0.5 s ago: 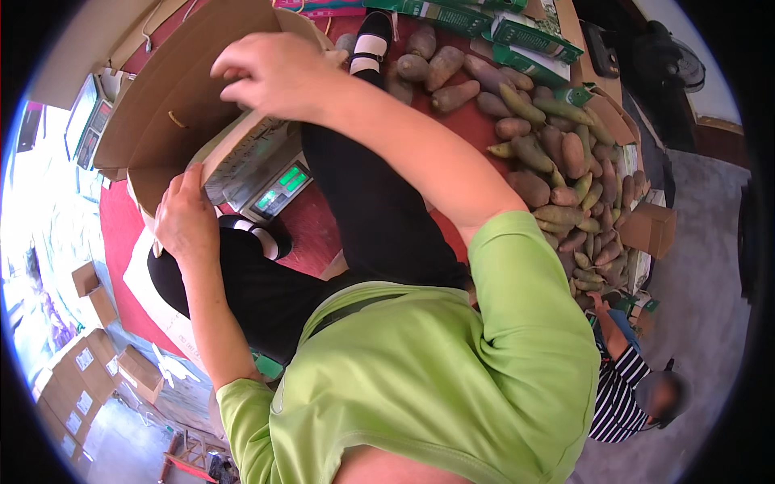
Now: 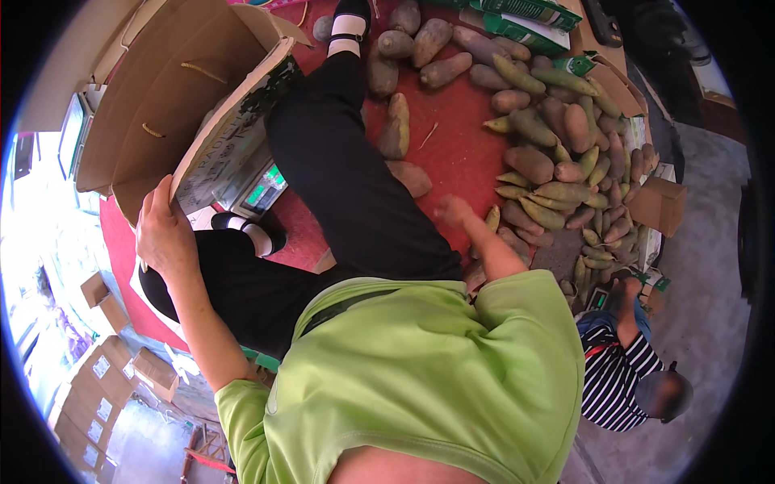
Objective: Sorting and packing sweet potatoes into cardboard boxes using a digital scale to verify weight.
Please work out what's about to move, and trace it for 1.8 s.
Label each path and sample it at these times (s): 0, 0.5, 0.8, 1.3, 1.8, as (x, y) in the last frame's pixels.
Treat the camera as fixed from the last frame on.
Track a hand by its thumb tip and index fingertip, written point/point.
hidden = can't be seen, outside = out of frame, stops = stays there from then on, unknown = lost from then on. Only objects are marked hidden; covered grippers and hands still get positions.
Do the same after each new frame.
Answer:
right hand: (435, 214)/(439, 201) (414, 236)/(421, 223) (419, 242)/(428, 226) (440, 243)/(446, 226) (490, 40)/(509, 13)

